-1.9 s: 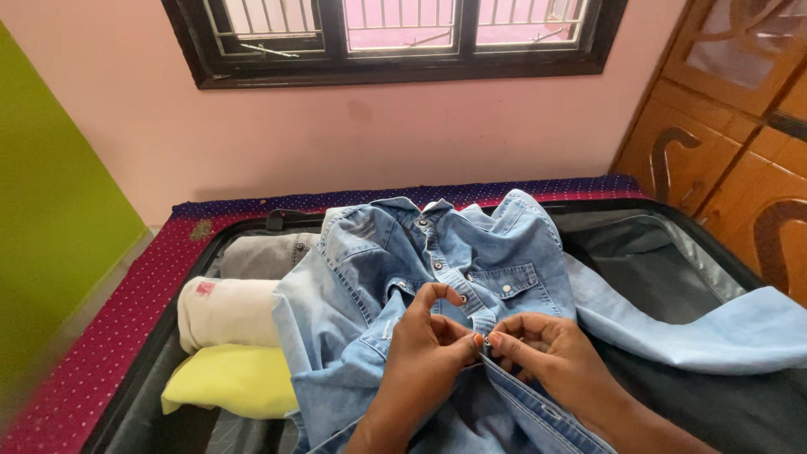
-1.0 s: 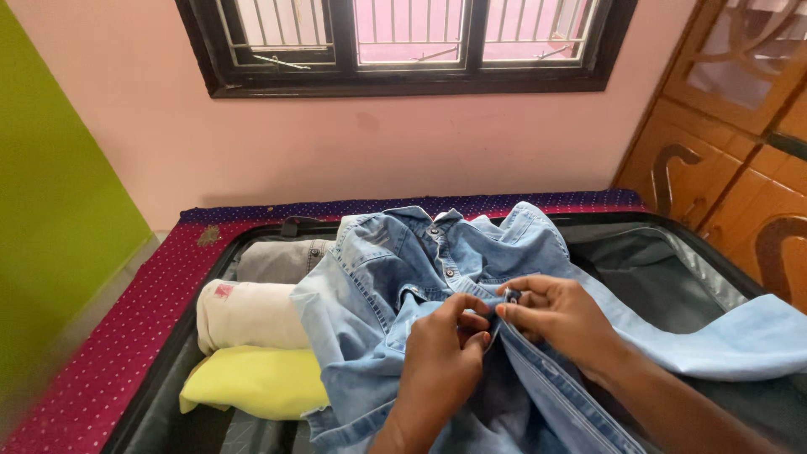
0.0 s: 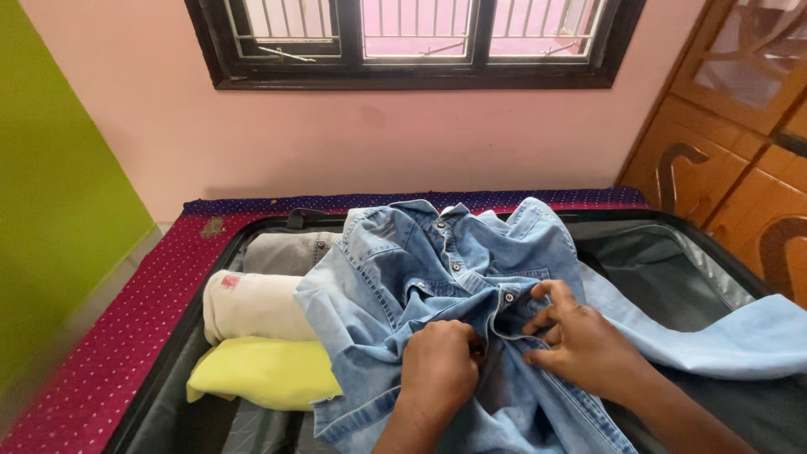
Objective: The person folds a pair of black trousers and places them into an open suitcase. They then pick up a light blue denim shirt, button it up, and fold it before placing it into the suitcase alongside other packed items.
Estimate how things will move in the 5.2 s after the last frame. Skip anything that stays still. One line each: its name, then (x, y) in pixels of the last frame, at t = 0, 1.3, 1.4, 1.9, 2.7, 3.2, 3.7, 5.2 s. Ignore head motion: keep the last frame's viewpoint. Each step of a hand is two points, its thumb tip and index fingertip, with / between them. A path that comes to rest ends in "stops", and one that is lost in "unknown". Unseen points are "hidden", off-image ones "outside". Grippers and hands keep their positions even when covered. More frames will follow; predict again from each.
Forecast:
left hand: (472, 353)/(476, 350) (502, 350)/(497, 347) (502, 351)/(497, 346) (499, 352)/(496, 345) (498, 349)/(495, 348) (501, 347)/(498, 346) (503, 353)/(498, 352) (504, 332)/(499, 322)
right hand: (520, 347)/(533, 290) (513, 350)/(512, 347) (512, 351)/(514, 348) (507, 361)/(508, 357) (511, 355)/(505, 350) (516, 350)/(505, 350) (525, 350)/(508, 352) (523, 334)/(519, 337)

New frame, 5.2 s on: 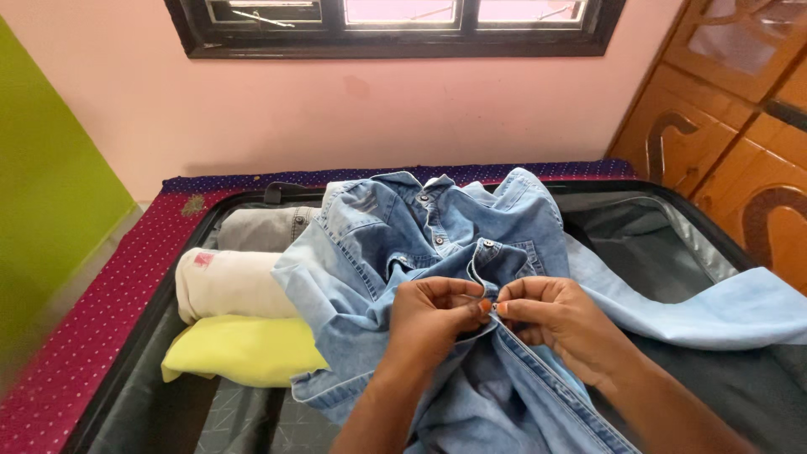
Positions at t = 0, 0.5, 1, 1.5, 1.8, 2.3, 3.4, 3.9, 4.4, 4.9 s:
left hand: (485, 303)/(481, 293) (496, 310)/(495, 296) (455, 303)/(469, 290) (476, 310)/(475, 302) (481, 312)/(472, 308) (486, 323)/(483, 320) (487, 320)/(483, 321) (490, 323)/(484, 326) (490, 307)/(484, 314) (490, 296)/(484, 301)
right hand: (504, 304)/(500, 308) (501, 292)/(494, 301) (491, 227)/(489, 237) (494, 244)/(489, 225) (522, 302)/(517, 278) (508, 319)/(508, 319) (512, 327)/(497, 325) (499, 333)/(498, 330) (502, 319)/(499, 323) (504, 317)/(500, 315)

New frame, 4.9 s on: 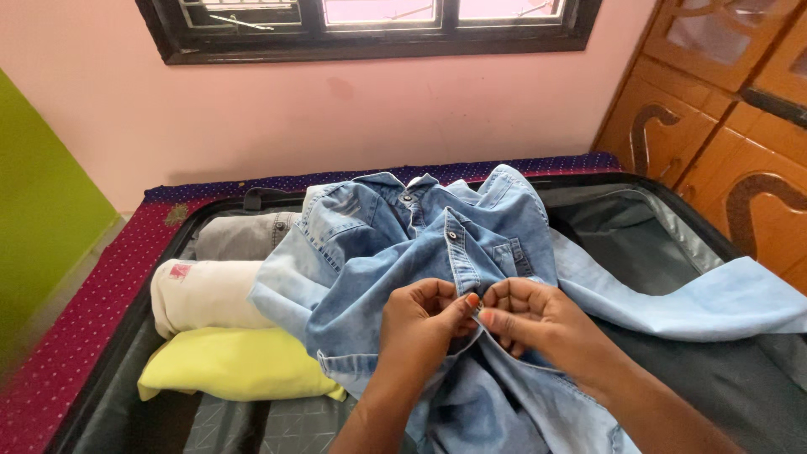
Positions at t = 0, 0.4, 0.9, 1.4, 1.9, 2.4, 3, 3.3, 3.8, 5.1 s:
left hand: (473, 297)/(468, 302) (467, 305)/(466, 300) (458, 332)/(469, 325) (452, 378)/(465, 364) (451, 384)/(462, 377) (459, 387)/(468, 376) (458, 369)/(468, 365) (471, 340)/(470, 338) (471, 332)/(470, 334) (474, 332)/(464, 330)
right hand: (487, 317)/(484, 316) (483, 316)/(479, 313) (504, 284)/(499, 282) (502, 334)/(488, 307) (504, 359)/(506, 348) (502, 364)/(505, 362) (500, 348)/(500, 347) (484, 349)/(483, 350) (486, 342)/(479, 344) (482, 348)/(481, 345)

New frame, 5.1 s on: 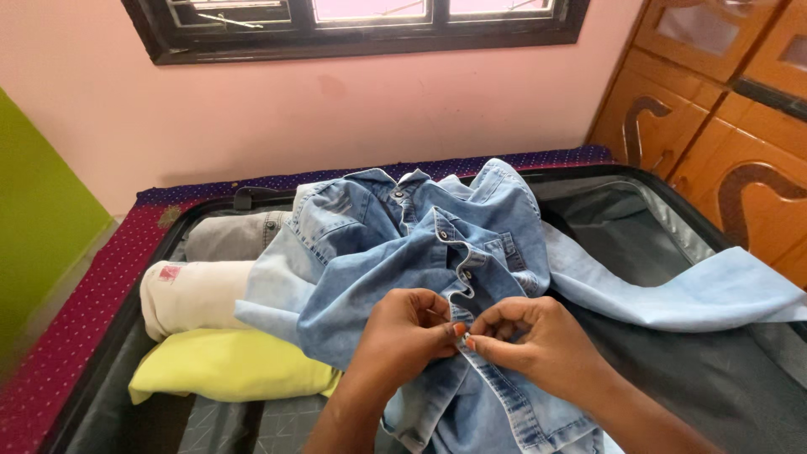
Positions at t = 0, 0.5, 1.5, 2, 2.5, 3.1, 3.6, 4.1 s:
light blue denim shirt: (416, 293) (417, 293) (412, 279) (413, 273) (416, 294) (398, 280) (393, 283) (402, 274)
left hand: (463, 327)/(454, 325) (465, 327)/(459, 317) (449, 290)/(429, 267) (446, 338)/(452, 314) unknown
right hand: (472, 343)/(471, 340) (476, 334)/(473, 336) (497, 377)/(471, 367) (480, 322)/(478, 297) (484, 338)/(481, 321) (448, 275)/(471, 280) (385, 230)/(409, 205) (419, 208)/(415, 199)

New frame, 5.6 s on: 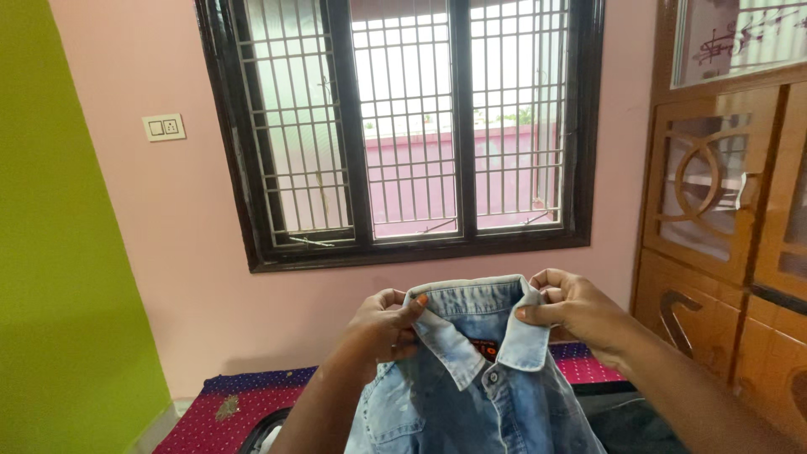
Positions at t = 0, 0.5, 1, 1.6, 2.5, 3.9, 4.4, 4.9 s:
light blue denim shirt: (473, 385) (471, 389) (466, 396) (451, 399) (464, 390) (478, 384) stops
left hand: (423, 298)/(417, 307) (406, 296)/(414, 323) (421, 323)/(413, 329) (391, 327)/(395, 308) (422, 304)/(415, 298) (421, 336)/(436, 322) (462, 341)/(429, 304) (461, 311)/(416, 250)
right hand: (516, 308)/(522, 294) (535, 300)/(526, 295) (529, 305)/(529, 300) (533, 307)/(521, 302) (526, 287)/(519, 290) (514, 322)/(504, 307) (477, 336)/(498, 276) (476, 311)/(477, 249)

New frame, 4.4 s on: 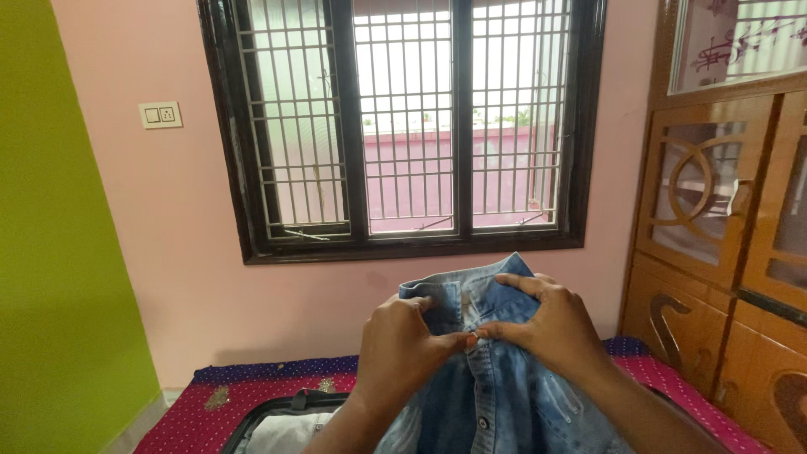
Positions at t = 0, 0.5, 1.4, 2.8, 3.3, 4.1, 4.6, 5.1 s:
light blue denim shirt: (477, 378) (478, 376) (481, 382) (549, 318) (502, 293) (518, 272) (518, 284) (545, 282)
left hand: (464, 339)/(432, 303) (464, 310)/(421, 249) (455, 294)/(400, 220) (456, 312)/(465, 292) (428, 293)/(414, 295) (403, 295)/(401, 288) (413, 336)/(395, 314) (416, 406)/(407, 399)
right hand: (478, 335)/(500, 277) (478, 310)/(481, 249) (500, 311)/(498, 238) (469, 144)/(492, 114) (468, 138)/(495, 100) (553, 78)/(570, 37) (556, 79)/(572, 44) (601, 74)/(623, 36)

